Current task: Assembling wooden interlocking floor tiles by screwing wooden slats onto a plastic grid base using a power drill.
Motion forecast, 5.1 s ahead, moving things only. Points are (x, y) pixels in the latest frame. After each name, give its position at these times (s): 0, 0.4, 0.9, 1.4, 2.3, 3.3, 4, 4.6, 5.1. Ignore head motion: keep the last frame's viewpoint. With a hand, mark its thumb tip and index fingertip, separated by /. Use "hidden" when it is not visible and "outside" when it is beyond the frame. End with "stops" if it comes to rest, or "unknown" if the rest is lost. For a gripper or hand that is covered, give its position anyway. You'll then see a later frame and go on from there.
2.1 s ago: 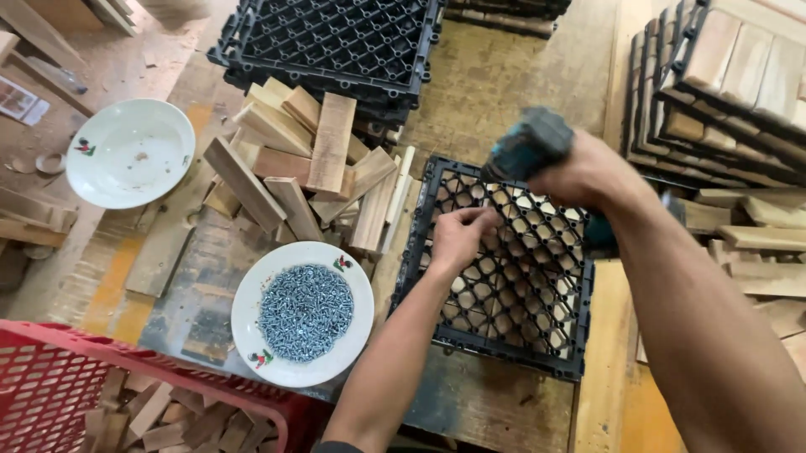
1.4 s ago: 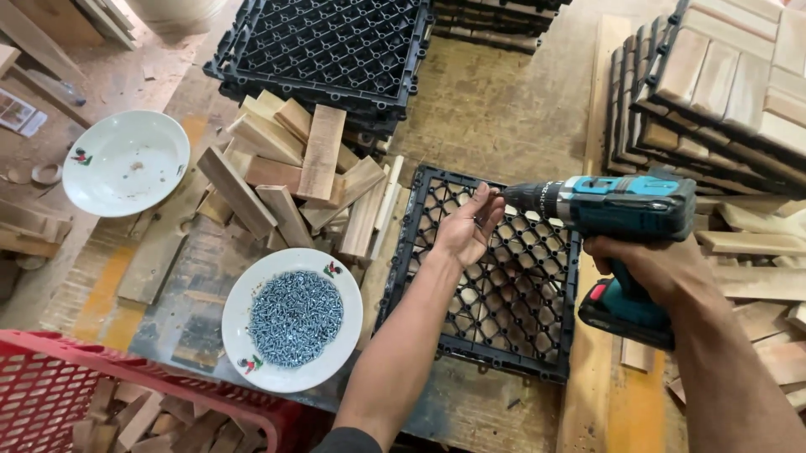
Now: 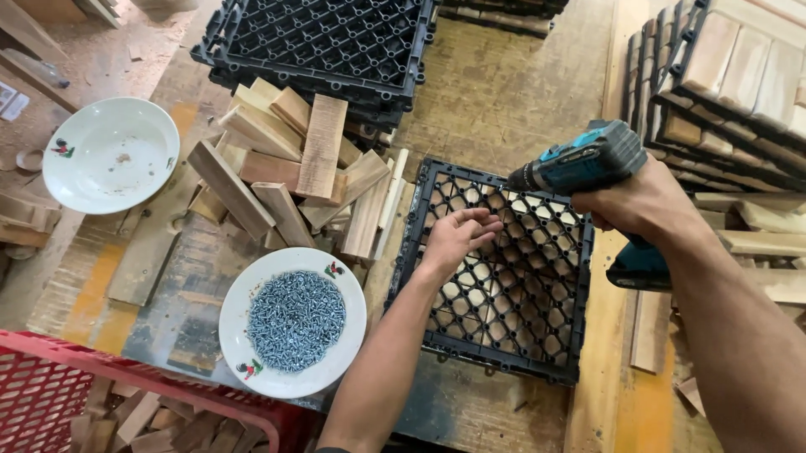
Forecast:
teal and black cordless drill: (592, 166) (582, 168) (566, 144) (588, 191) (642, 188) (591, 148) (687, 283) (685, 301) (703, 262)
left hand: (479, 222)/(490, 214) (480, 221)/(490, 214) (474, 230)/(484, 216) (474, 211)/(478, 206) (490, 227)/(500, 211) (492, 232)/(499, 217) (529, 224)/(535, 214) (538, 212)/(539, 221) (556, 238)/(546, 230)
right hand: (577, 207)/(586, 201) (570, 207)/(579, 203) (569, 190)/(568, 181) (575, 236)/(582, 222) (618, 229)/(622, 215) (597, 194)/(595, 188) (638, 306)/(651, 308) (632, 315)/(645, 311) (664, 288)/(672, 271)

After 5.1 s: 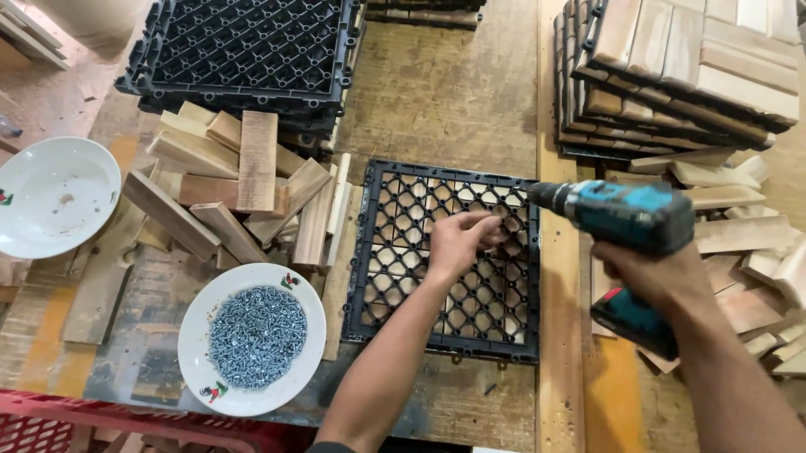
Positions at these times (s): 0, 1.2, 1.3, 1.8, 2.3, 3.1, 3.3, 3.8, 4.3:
teal and black cordless drill: (627, 221) (578, 148) (578, 157) (650, 255) (658, 254) (601, 191) (601, 185) (598, 202) (660, 284)
left hand: (497, 218)/(489, 212) (498, 239)/(502, 231) (496, 226)/(497, 220) (503, 202)/(507, 211) (521, 218)/(519, 233) (547, 284)/(485, 206) (548, 284)/(484, 207) (382, 284)/(379, 270) (279, 323)/(275, 315)
right hand: (596, 251)/(602, 234) (581, 188)/(586, 184) (575, 206)/(578, 182) (605, 284)/(615, 290) (629, 290)/(639, 244) (607, 235)/(599, 217) (607, 229)/(598, 217) (607, 250)/(604, 234) (629, 312)/(657, 287)

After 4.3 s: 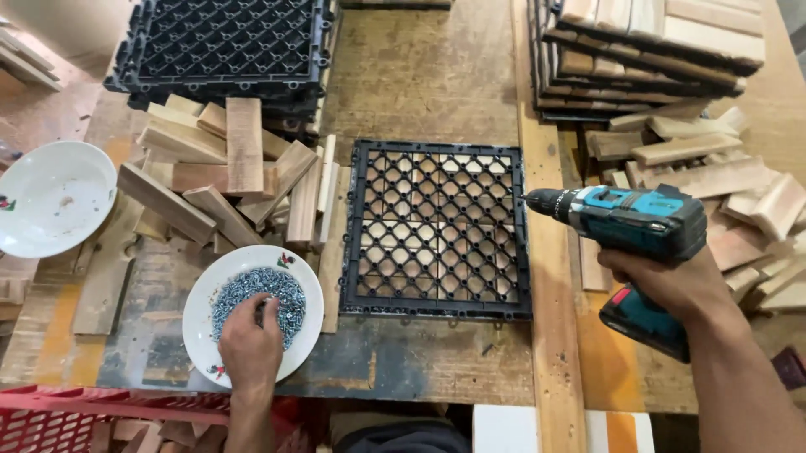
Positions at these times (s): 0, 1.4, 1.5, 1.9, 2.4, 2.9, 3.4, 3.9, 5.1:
teal and black cordless drill: (632, 226) (628, 272) (634, 270) (636, 228) (589, 181) (583, 171) (603, 233) (607, 221) (585, 195)
left hand: (274, 301)/(270, 295) (481, 214)/(491, 214) (482, 216)/(491, 217) (485, 225)/(499, 224) (487, 219)/(486, 221) (488, 218)/(489, 219) (493, 225)/(494, 224) (492, 223)/(493, 223) (492, 233)/(495, 230)
right hand: (605, 257)/(630, 230) (594, 296)/(607, 269) (597, 296)/(609, 271) (612, 263)/(618, 210) (585, 224)/(595, 214) (589, 215)/(591, 201) (556, 252)/(570, 253) (563, 236)/(576, 236) (572, 234)/(576, 211)

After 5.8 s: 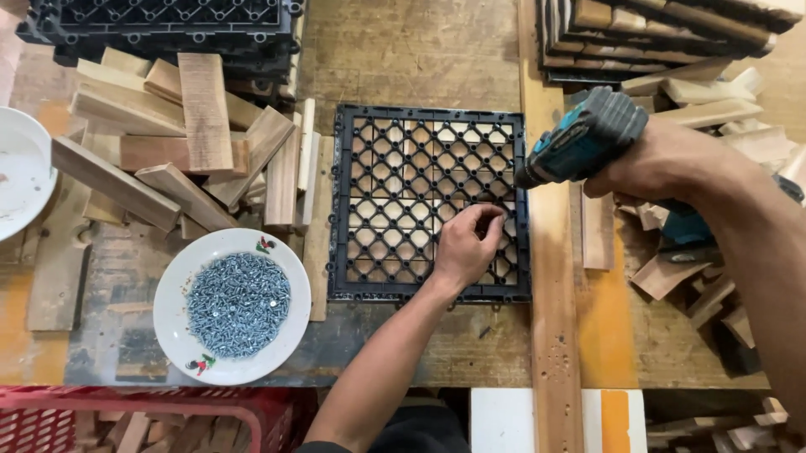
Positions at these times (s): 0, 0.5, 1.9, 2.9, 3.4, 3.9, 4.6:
teal and black cordless drill: (589, 141) (589, 153) (637, 222) (588, 184) (661, 286) (656, 333) (611, 271)
left hand: (500, 222)/(503, 214) (498, 217)/(501, 207) (475, 238)/(491, 224) (479, 230)/(489, 234) (489, 222)/(495, 225) (507, 239)/(514, 254) (465, 261)/(477, 242)
right hand: (593, 193)/(595, 189) (596, 208)/(586, 191) (619, 272)/(623, 221) (600, 233)/(598, 218) (614, 314)/(633, 279) (630, 359)/(626, 282) (609, 315)/(607, 285)

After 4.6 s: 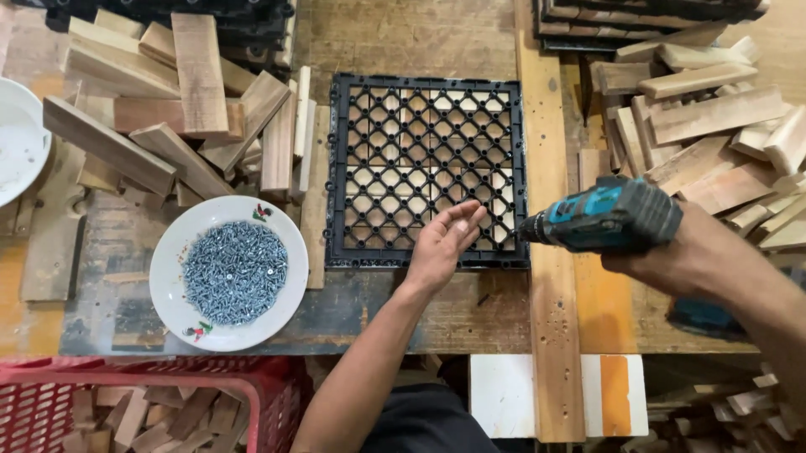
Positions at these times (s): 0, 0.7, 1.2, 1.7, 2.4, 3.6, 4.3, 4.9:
teal and black cordless drill: (611, 219) (592, 228) (617, 295) (607, 300) (586, 248) (547, 241) (579, 291) (593, 302)
left hand: (465, 223)/(476, 204) (450, 226)/(464, 201) (455, 225)/(464, 222) (455, 216)/(468, 224) (471, 253)/(425, 196) (275, 285)/(247, 268) (328, 265)/(335, 256) (430, 258)/(437, 246)
right hand: (609, 262)/(606, 235) (597, 262)/(592, 242) (578, 317)/(590, 289) (568, 323)/(577, 283) (574, 287)/(574, 234) (558, 278)/(563, 266) (548, 319)/(563, 274) (557, 327)/(560, 291)

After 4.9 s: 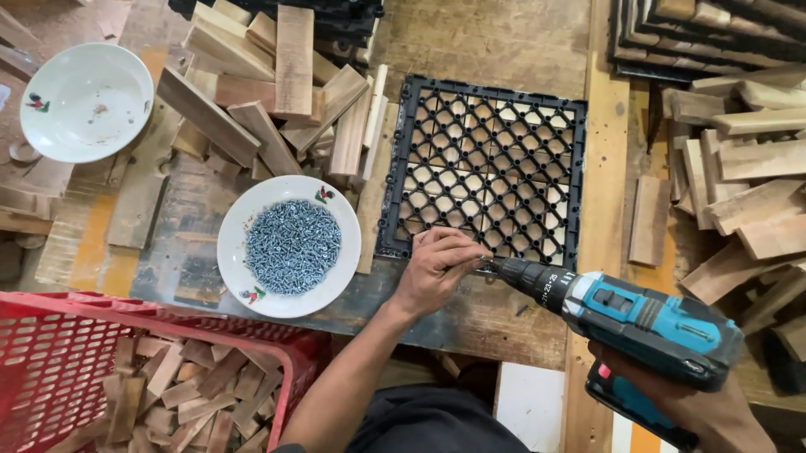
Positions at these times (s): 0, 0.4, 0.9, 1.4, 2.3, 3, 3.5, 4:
teal and black cordless drill: (642, 330) (642, 343) (617, 262) (580, 246) (565, 245) (608, 267) (598, 304) (580, 328)
left hand: (478, 264)/(487, 253) (485, 276)/(494, 267) (507, 277)/(473, 202) (502, 269)/(475, 204) (349, 256)/(325, 237) (348, 244)/(350, 239) (427, 241)/(437, 241) (446, 252)/(462, 258)
right hand: (602, 349)/(608, 314) (628, 363)/(606, 306) (606, 307)/(599, 265) (583, 282)/(577, 264) (573, 266)/(541, 219) (573, 305)/(576, 256) (557, 333)/(572, 314) (553, 360)/(544, 269)

